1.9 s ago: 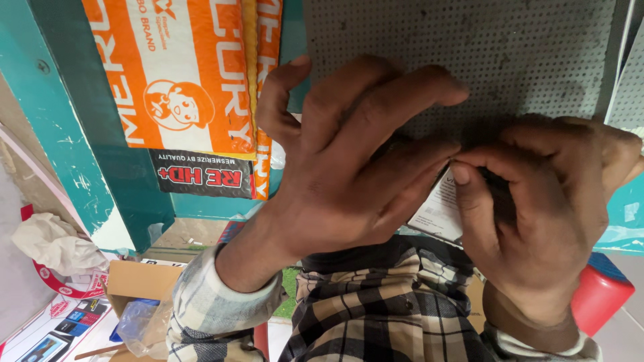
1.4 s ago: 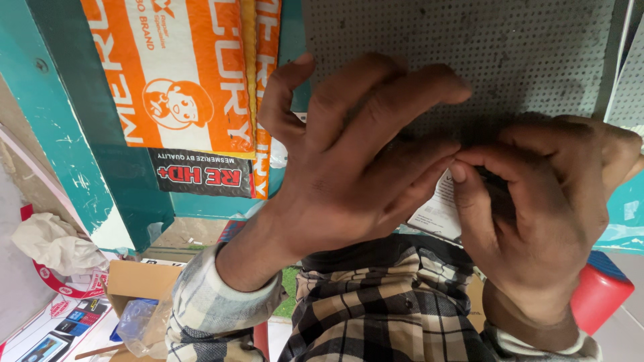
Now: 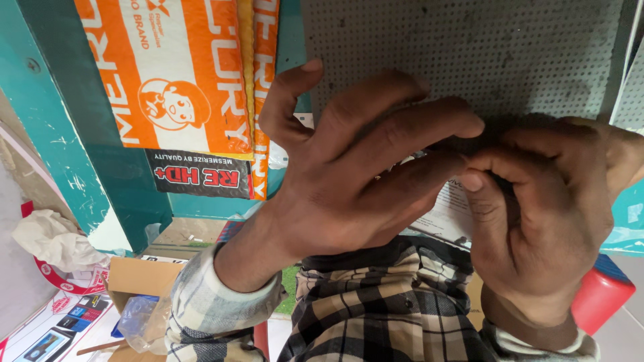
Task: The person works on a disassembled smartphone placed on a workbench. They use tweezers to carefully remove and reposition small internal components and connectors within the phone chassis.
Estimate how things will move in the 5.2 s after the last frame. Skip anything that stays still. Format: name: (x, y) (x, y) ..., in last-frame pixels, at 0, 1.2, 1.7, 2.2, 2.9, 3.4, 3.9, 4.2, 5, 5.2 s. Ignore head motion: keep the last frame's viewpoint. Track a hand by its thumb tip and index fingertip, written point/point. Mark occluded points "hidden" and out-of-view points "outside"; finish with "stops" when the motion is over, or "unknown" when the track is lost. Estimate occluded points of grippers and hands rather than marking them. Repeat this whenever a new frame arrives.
tiny metallic phone component: hidden hidden hidden hidden (450, 168) (449, 171) hidden hidden (455, 171) (463, 175)
left hand: (419, 172)/(458, 152) (426, 177)/(457, 155) (432, 169)/(442, 152) (426, 168)/(441, 150) (425, 169)/(433, 154) (423, 171)/(437, 161) (426, 173)/(440, 170) (435, 176)/(443, 167) (433, 156)/(440, 156) (448, 174)/(458, 165)
right hand: (455, 172)/(475, 162) (447, 172)/(470, 167) (448, 177)/(467, 170) (448, 177)/(464, 169) (447, 179)/(464, 175) (448, 173)/(463, 173) (446, 172)/(460, 169) (446, 176)/(453, 167) (453, 180)/(468, 171) (459, 175)/(474, 169)

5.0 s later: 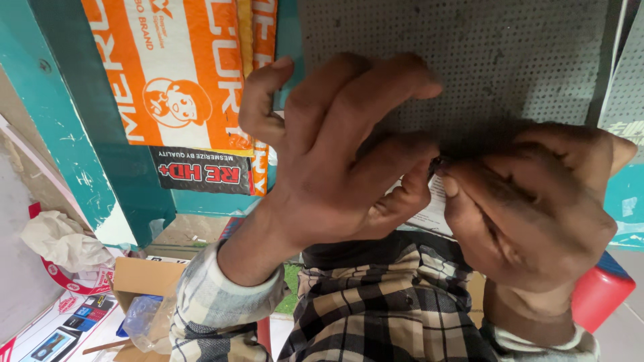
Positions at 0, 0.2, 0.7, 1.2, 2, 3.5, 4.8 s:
opened smartphone with white battery: (429, 201) (429, 201) (429, 201) (434, 205) (450, 194) (452, 198) (426, 188)
tiny metallic phone component: (438, 164) (446, 168) (415, 136) (384, 105) (384, 105) (384, 105) hidden
left hand: (410, 147)/(417, 146) (426, 166)/(436, 155) (447, 157)/(449, 141) (406, 218)/(409, 173) (404, 222)/(398, 141) (398, 228)/(400, 145) (391, 193)/(401, 153)
right hand: (438, 175)/(452, 164) (444, 168)/(458, 161) (458, 159)/(470, 143) (550, 200)/(596, 185) (609, 212)/outside (579, 350)/(547, 330) (434, 179)/(455, 159)

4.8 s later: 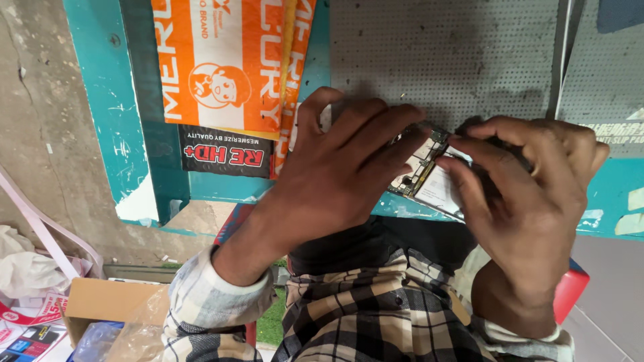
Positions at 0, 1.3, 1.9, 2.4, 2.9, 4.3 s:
opened smartphone with white battery: (433, 173) (439, 180) (451, 171) stops
left hand: (404, 174)/(416, 135) (425, 166)/(445, 147) (387, 116)/(403, 92) (383, 113)/(399, 93) (387, 113)/(403, 86) (453, 160)/(457, 159)
right hand: (439, 165)/(459, 144) (448, 164)/(457, 152) (462, 159)/(480, 156) (463, 159)/(486, 154) (468, 165)/(485, 162) (467, 168)/(489, 166)

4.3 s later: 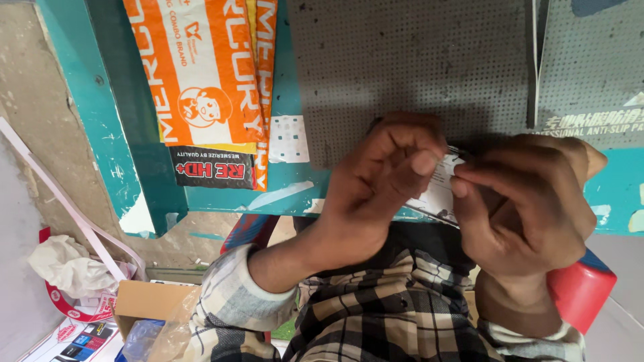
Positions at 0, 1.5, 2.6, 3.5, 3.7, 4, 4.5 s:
left hand: (425, 166)/(432, 164) (436, 172)/(452, 189) (436, 180)/(448, 189) (442, 186)/(452, 185) (444, 185)/(453, 180) (443, 185)/(455, 172) (442, 185)/(450, 176)
right hand: (450, 171)/(468, 169) (462, 175)/(487, 170) (457, 176)/(475, 171) (449, 173)/(477, 169) (454, 171)/(475, 169) (452, 173)/(477, 168) (450, 178)/(476, 169)

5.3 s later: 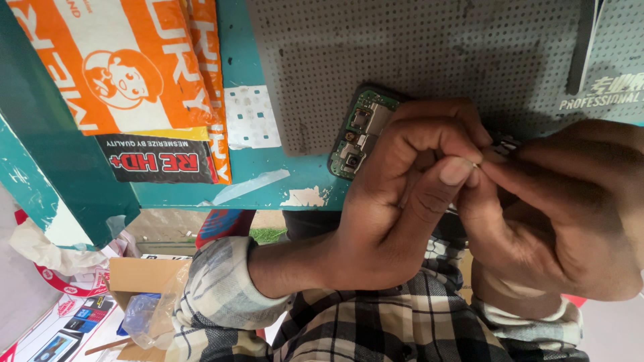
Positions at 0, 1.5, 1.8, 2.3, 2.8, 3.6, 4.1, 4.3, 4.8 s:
tiny metallic phone component: (474, 165) (481, 167) (475, 165) (473, 184) (494, 195) (470, 175) (470, 175) (472, 173) (473, 170)
left hand: (453, 172)/(463, 161) (462, 174)/(467, 156) (452, 175)/(461, 153) (462, 183)/(462, 171) (469, 193)/(476, 186) (455, 183)/(456, 163) (441, 179)/(452, 174) (447, 179)/(454, 169) (450, 176)/(456, 165)
right hand: (463, 158)/(497, 154) (475, 163)/(498, 154) (468, 165)/(496, 155) (457, 184)/(494, 167) (470, 182)/(503, 174) (454, 175)/(485, 165) (444, 175)/(481, 164) (449, 173)/(486, 166) (448, 169)/(485, 168)

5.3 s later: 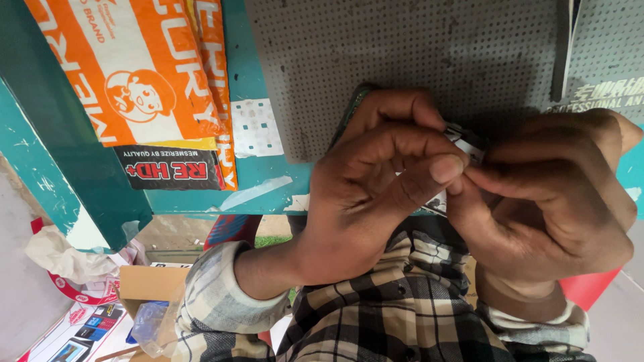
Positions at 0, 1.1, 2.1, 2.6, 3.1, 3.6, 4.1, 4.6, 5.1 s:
tiny metallic phone component: (464, 171) (463, 173) (449, 171) (462, 182) (479, 176) (482, 171) (483, 169) (483, 165) (485, 164)
left hand: (442, 178)/(447, 168) (452, 172)/(450, 154) (432, 173)/(429, 153) (445, 185)/(445, 166) (461, 173)/(462, 165) (467, 167)/(463, 170) (467, 166)/(469, 162) (463, 165)/(465, 159) (466, 164)/(467, 156)
right hand: (440, 171)/(476, 169) (446, 167)/(469, 160) (441, 165)/(473, 154) (436, 178)/(474, 174) (454, 170)/(493, 169) (462, 164)/(500, 167) (466, 165)/(501, 162) (469, 161)/(503, 158) (469, 160)/(504, 156)

